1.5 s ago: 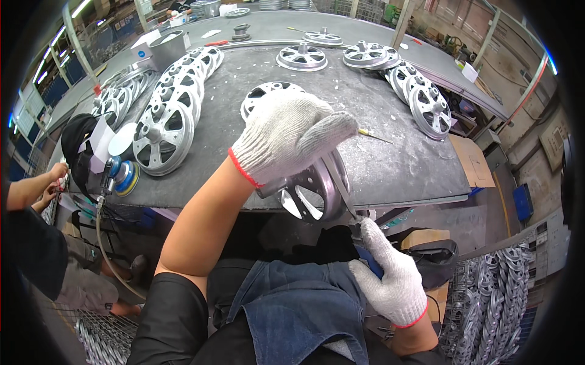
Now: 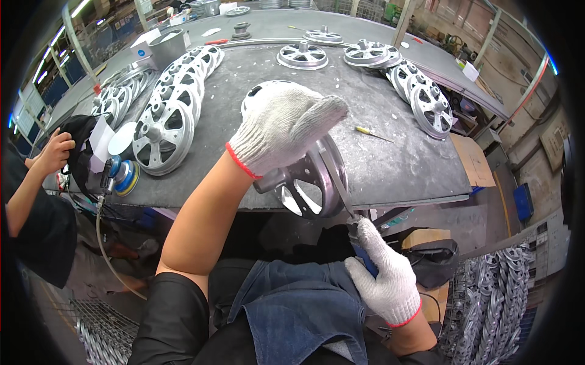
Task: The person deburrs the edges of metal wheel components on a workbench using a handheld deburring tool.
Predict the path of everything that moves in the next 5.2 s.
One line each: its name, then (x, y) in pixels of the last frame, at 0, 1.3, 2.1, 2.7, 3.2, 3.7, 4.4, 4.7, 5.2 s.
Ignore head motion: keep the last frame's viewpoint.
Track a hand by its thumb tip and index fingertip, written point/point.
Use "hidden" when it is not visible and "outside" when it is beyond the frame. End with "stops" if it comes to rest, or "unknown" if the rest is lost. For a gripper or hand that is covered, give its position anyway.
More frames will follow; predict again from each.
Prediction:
silver spoked metal wheel: (306, 169) (302, 163) (272, 137) (263, 144) (285, 150) (281, 144) (277, 146) (279, 151) (290, 149)
blue pneumatic deburring file: (360, 239) (356, 239) (354, 244) (342, 245) (322, 258) (336, 245) (344, 246) (338, 244) (334, 220)
left hand: (294, 132)/(321, 112) (299, 118)/(306, 112) (253, 59)/(261, 89) (245, 87)/(248, 85) (276, 96)/(275, 107) (250, 82)/(261, 98) (259, 75)/(266, 94) (262, 79)/(269, 94) (269, 84)/(274, 89)
right hand: (349, 263)/(358, 222) (342, 261)/(353, 219) (338, 279)/(356, 228) (330, 283)/(345, 231) (316, 291)/(320, 240) (321, 281)/(337, 231) (326, 285)/(342, 235) (322, 276)/(339, 229) (316, 265)/(336, 203)

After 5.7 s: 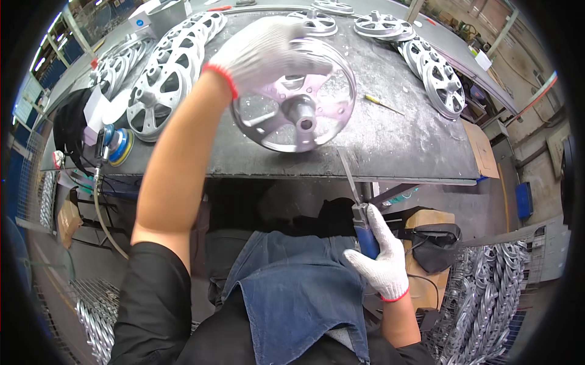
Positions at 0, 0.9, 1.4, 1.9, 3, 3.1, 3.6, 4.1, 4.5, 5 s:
silver spoked metal wheel: (294, 97) (299, 107) (284, 100) (280, 99) (309, 104) (310, 103) (333, 108) (342, 117) (351, 112) (353, 111)
blue pneumatic deburring file: (363, 224) (347, 200) (349, 174) (326, 173) (344, 179) (346, 178) (379, 174) (378, 176) (388, 182) (381, 181)
left hand: (305, 76)/(318, 57) (332, 75)/(315, 59) (302, 70)/(271, 55) (298, 67)/(260, 69) (339, 73)/(296, 66) (337, 72)/(296, 65) (364, 88)/(327, 69) (385, 100)/(352, 81) (384, 98)/(353, 77) (372, 89)/(352, 85)
right hand: (344, 255)/(366, 204) (341, 219)/(345, 183) (336, 201)/(352, 156) (318, 195)/(333, 153) (348, 205)/(345, 163) (346, 205)/(345, 161) (388, 197)/(378, 154) (382, 203)/(380, 156) (392, 207)/(395, 155) (395, 203)/(372, 170)

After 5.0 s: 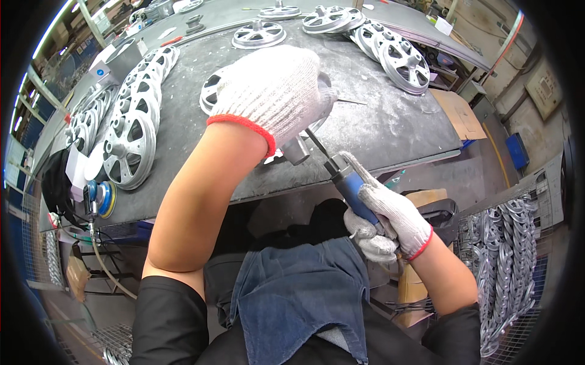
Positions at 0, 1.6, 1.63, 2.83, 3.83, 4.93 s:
silver spoked metal wheel: (300, 119) (238, 128) (240, 125) (226, 124) (232, 132) (238, 135)
blue pneumatic deburring file: (346, 181) (284, 181) (285, 180) (293, 202) (299, 214) (281, 238)
left hand: (312, 91)/(294, 92) (235, 87)/(233, 87) (238, 87)/(237, 85) (210, 142)/(207, 119) (208, 92)/(215, 102) (211, 111)/(218, 104)
right hand: (362, 202)/(336, 170) (285, 218)/(280, 159) (284, 212)/(279, 155) (297, 226)/(292, 187) (300, 245)/(294, 189) (290, 263)/(280, 209)

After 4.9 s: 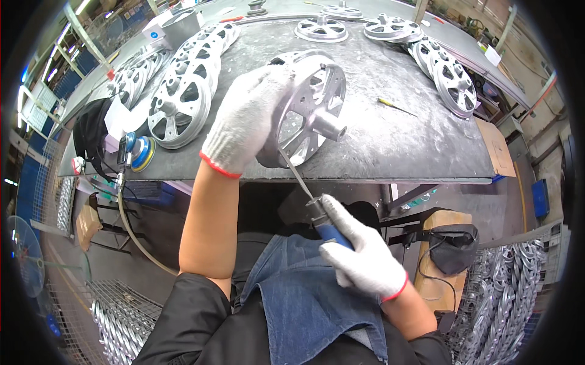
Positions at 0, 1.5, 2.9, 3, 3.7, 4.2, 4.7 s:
silver spoked metal wheel: (305, 113) (325, 101) (316, 107) (317, 107) (262, 132) (292, 112) (289, 112)
blue pneumatic deburring file: (324, 222) (340, 206) (360, 198) (359, 201) (340, 211) (360, 184) (352, 181)
left hand: (285, 84)/(290, 80) (332, 77)/(312, 73) (307, 90)/(291, 66) (307, 84)/(294, 67) (240, 100)/(214, 84) (258, 109)/(245, 107) (286, 72)/(253, 83)
right hand: (328, 247)/(328, 194) (338, 235)/(332, 194) (352, 223)/(358, 179) (356, 223)/(356, 186) (336, 239)/(342, 185) (353, 212)/(362, 166) (347, 202)/(356, 160)

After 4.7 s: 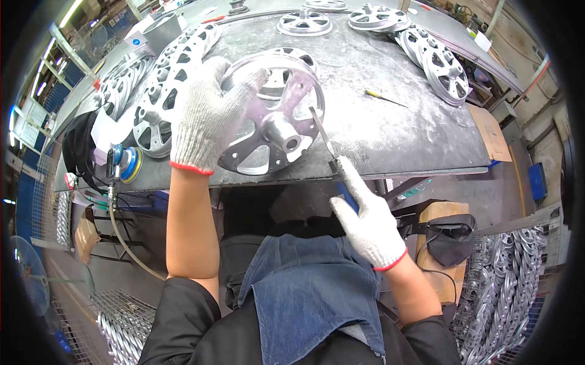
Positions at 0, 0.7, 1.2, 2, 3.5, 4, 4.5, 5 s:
silver spoked metal wheel: (270, 115) (288, 111) (323, 113) (301, 111) (278, 110) (305, 106) (297, 109) (286, 111)
blue pneumatic deburring file: (341, 181) (343, 178) (361, 194) (358, 179) (357, 191) (347, 186) (336, 209) (317, 198)
left hand: (263, 74)/(231, 88) (259, 101)/(242, 92) (344, 96)/(306, 84) (321, 78)/(283, 72) (262, 95)/(264, 77) (278, 80)/(287, 88) (249, 104)/(269, 114) (298, 75)/(274, 71)
right hand: (336, 202)/(343, 159) (341, 207)/(345, 155) (370, 215)/(356, 177) (375, 210)/(353, 169) (348, 236)/(356, 172) (347, 216)/(347, 165) (334, 237)/(335, 182) (314, 230)/(310, 180)

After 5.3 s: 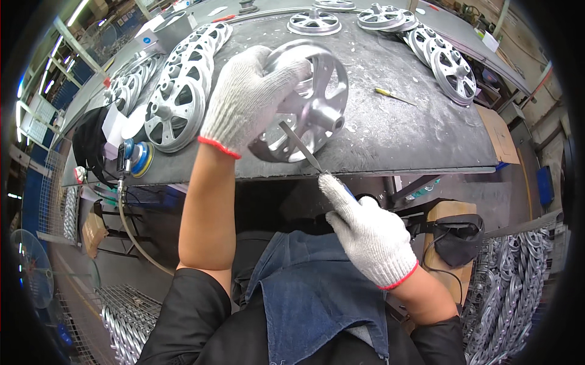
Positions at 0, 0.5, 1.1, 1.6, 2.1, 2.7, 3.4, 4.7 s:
silver spoked metal wheel: (300, 103) (282, 108) (298, 103) (326, 115) (281, 121) (281, 110) (275, 120) (331, 109)
blue pneumatic deburring file: (335, 189) (323, 214) (344, 198) (343, 221) (333, 206) (352, 172) (335, 190) (391, 162)
left hand: (304, 66)/(289, 73) (262, 98)/(245, 111) (279, 94)/(273, 95) (327, 123)/(318, 104) (294, 89)/(260, 82) (237, 111)/(231, 107) (279, 78)/(239, 91) (352, 90)/(312, 76)
right hand: (332, 222)/(322, 180) (326, 240)/(319, 189) (341, 222)/(344, 181) (357, 227)/(339, 203) (328, 237)/(330, 189) (360, 190)/(354, 156) (330, 212)/(338, 170) (388, 191)/(387, 147)

